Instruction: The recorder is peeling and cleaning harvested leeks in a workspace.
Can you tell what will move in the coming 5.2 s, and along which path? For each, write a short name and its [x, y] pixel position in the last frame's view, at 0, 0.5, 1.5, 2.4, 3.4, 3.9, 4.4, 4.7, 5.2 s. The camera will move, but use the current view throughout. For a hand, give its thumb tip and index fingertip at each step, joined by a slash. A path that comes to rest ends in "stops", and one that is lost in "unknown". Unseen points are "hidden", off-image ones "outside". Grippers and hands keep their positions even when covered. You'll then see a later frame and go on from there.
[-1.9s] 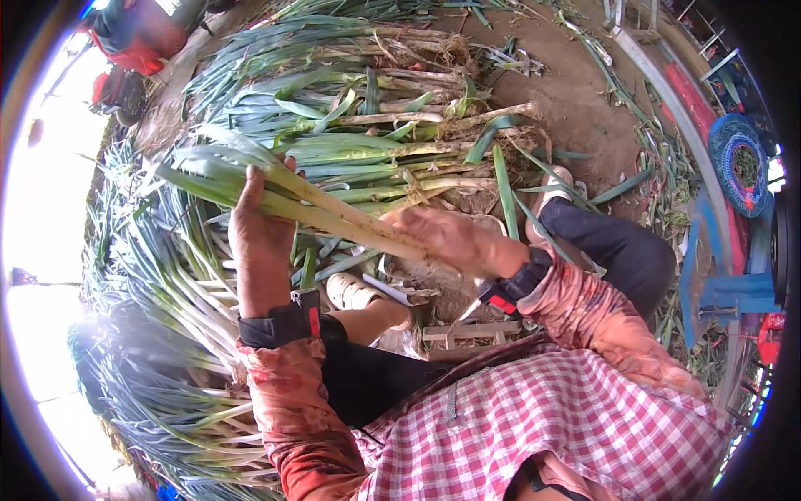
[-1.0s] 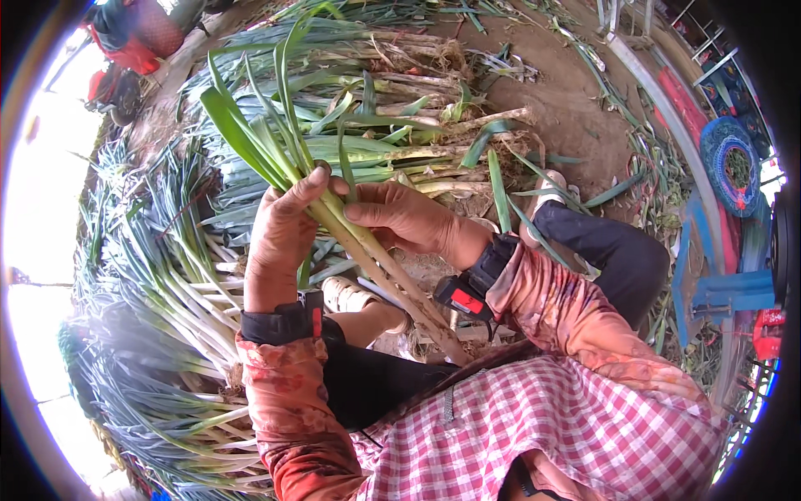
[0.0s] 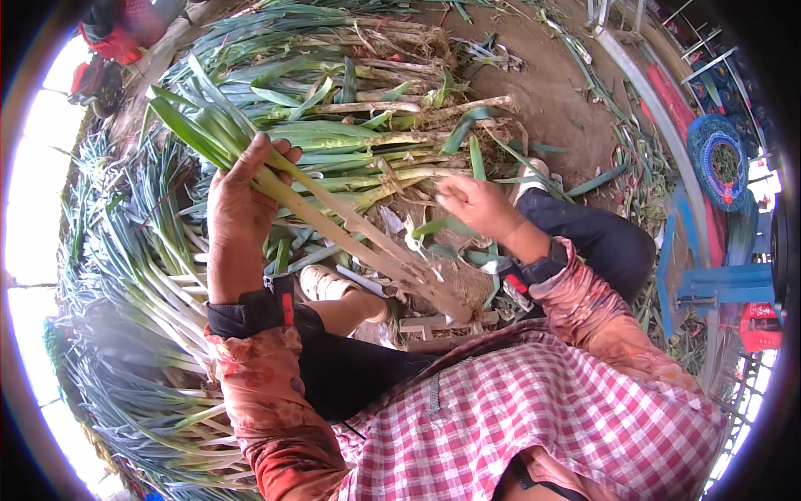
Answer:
pair of slender leeks: [269, 173] [250, 180] [239, 186] [214, 190] [185, 219] [185, 234] [249, 181] [252, 162] [212, 192]
left hand: [261, 140]/[269, 143] [236, 143]/[246, 145] [197, 159]/[202, 159] [161, 177]/[170, 173] [152, 195]/[159, 191] [141, 210]/[149, 215] [221, 130]/[207, 148] [220, 114]/[241, 120] [155, 156]/[170, 160]
right hand: [445, 206]/[448, 195] [422, 247]/[420, 241] [447, 251]/[444, 246] [424, 219]/[423, 228] [408, 245]/[407, 228] [489, 205]/[486, 207] [300, 206]/[304, 192] [275, 172]/[287, 209] [448, 285]/[454, 290]

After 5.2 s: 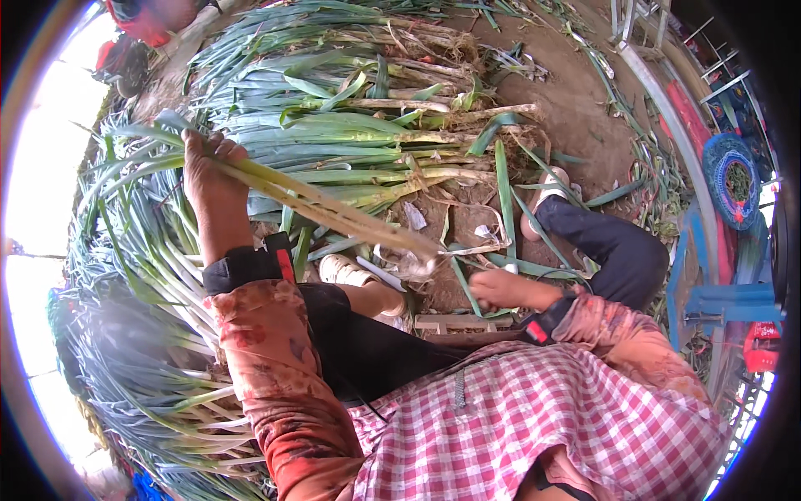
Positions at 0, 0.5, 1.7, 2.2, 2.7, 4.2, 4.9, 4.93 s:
pair of slender leeks: [244, 170] [267, 141] [286, 148] [267, 152] [245, 170] [299, 138] [308, 136] [311, 139]
left hand: [188, 130]/[204, 135] [241, 115]/[252, 124] [252, 109]/[265, 114] [226, 119]/[239, 124] [202, 130]/[214, 131] [293, 107]/[296, 115] [307, 106]/[306, 111] [308, 106]/[308, 111]
right hand: [468, 281]/[473, 287] [325, 192]/[293, 145] [326, 194]/[329, 174] [433, 234]/[445, 228] [525, 259]/[520, 240] [353, 156]/[359, 146] [339, 151]/[354, 159] [351, 160]/[362, 171]

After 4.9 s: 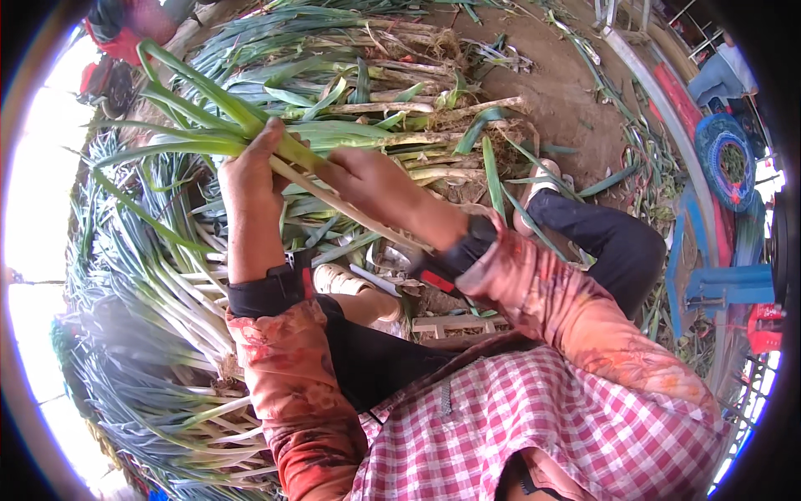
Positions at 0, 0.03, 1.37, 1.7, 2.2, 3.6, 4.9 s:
pair of slender leeks: [285, 153] [288, 155] [277, 158] [290, 162] [282, 180] [243, 187] [295, 157]
left hand: [281, 122]/[282, 126] [283, 123]/[285, 127] [257, 124]/[263, 128] [278, 118]/[284, 115] [259, 120]/[274, 121] [207, 143]/[221, 115] [295, 127]/[300, 124]
right hand: [316, 165]/[334, 171] [329, 174]/[343, 182] [458, 271]/[452, 281] [411, 278]/[406, 289] [350, 232]/[356, 242] [442, 242]/[436, 214] [347, 169]/[356, 193]

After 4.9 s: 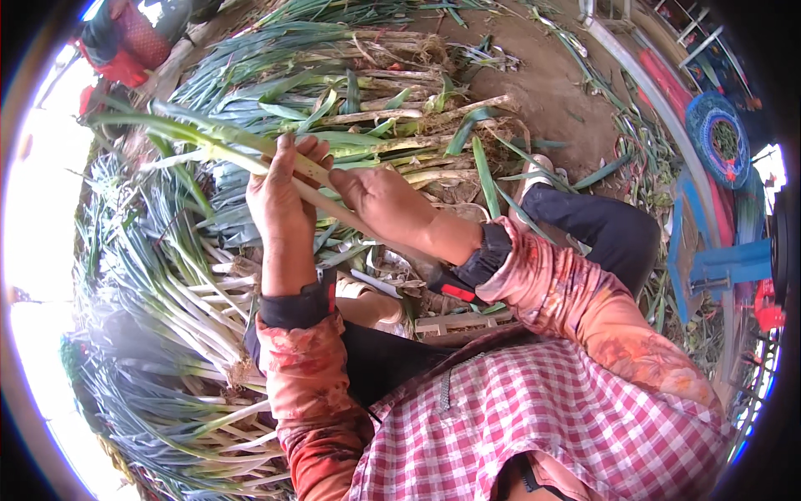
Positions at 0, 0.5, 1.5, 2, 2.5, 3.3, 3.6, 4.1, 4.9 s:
pair of slender leeks: [285, 169] [281, 174] [330, 188] [306, 170] [426, 186] [531, 135] [525, 131] [280, 132] [171, 321]
left hand: [283, 142]/[288, 138] [257, 141]/[273, 145] [328, 160]/[337, 163] [294, 148]/[313, 147] [433, 251]/[417, 232] [390, 343]/[382, 334] [488, 287]/[464, 233] [290, 243]/[287, 211] [184, 338]/[184, 335]
right hand: [332, 176]/[344, 198] [310, 187]/[315, 205] [400, 268]/[400, 275] [460, 253]/[473, 256] [408, 164]/[411, 170] [544, 88]/[549, 102] [534, 80]/[536, 91] [459, 120]/[437, 125] [452, 213]/[454, 218]

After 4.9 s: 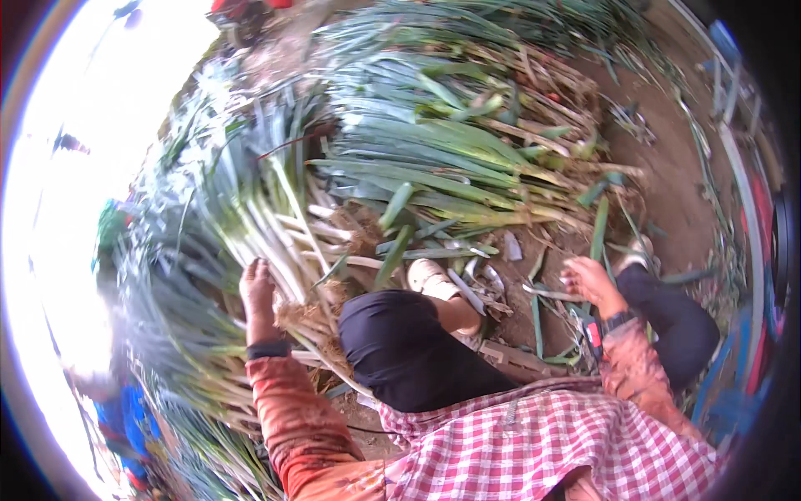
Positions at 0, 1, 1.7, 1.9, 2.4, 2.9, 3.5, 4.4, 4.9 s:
pair of slender leeks: [250, 232] [250, 232] [250, 232] [229, 241] [260, 252] [215, 234] hidden hidden hidden
thick leek with broad leaves: [516, 164] [516, 164] [516, 164] [516, 164] [516, 164] [516, 164] [516, 164] [501, 196] [544, 149]
left hand: [257, 262]/[257, 258] [531, 191]/[530, 188] [281, 291]/[258, 294] [272, 287]/[261, 286] [315, 289]/[307, 283] [282, 343]/[276, 322] [299, 134]/[297, 126] [328, 201]/[324, 195] [539, 122]/[534, 136]
right hand: [568, 258]/[567, 263] [552, 194]/[555, 179] [551, 259]/[550, 235] [545, 296]/[545, 280] [524, 301]/[525, 289] [524, 311]/[526, 302] [538, 289]/[542, 288] [539, 242]/[549, 238] [595, 256]/[604, 227]

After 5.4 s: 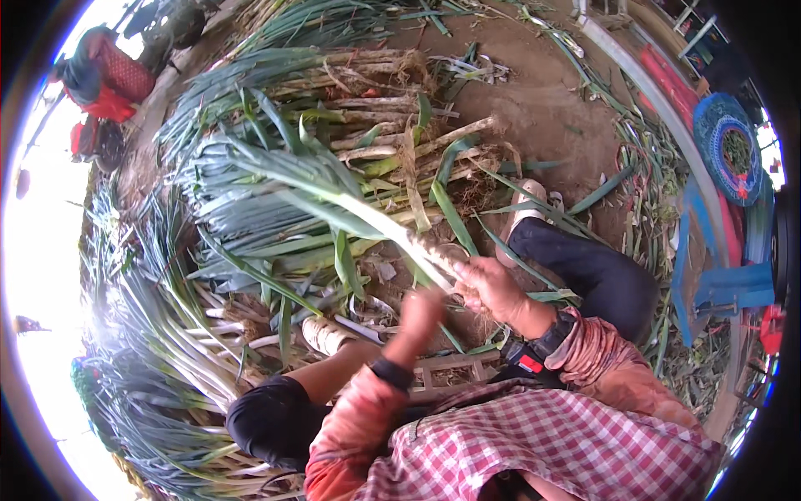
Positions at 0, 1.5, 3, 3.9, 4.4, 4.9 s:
thick leek with broad leaves: [369, 215] [333, 207] [316, 248] [301, 244] [348, 226] [373, 240]
left hand: [435, 303]/[436, 307] [331, 209]/[336, 212] [328, 250]/[343, 250] [326, 242]/[328, 251] [394, 307]/[385, 303] [410, 323]/[395, 319]
right hand: [457, 265]/[452, 278] [441, 304]/[432, 321] [367, 296]/[377, 307] [463, 273]/[469, 263] [327, 202]/[337, 223] [365, 170]/[367, 178]

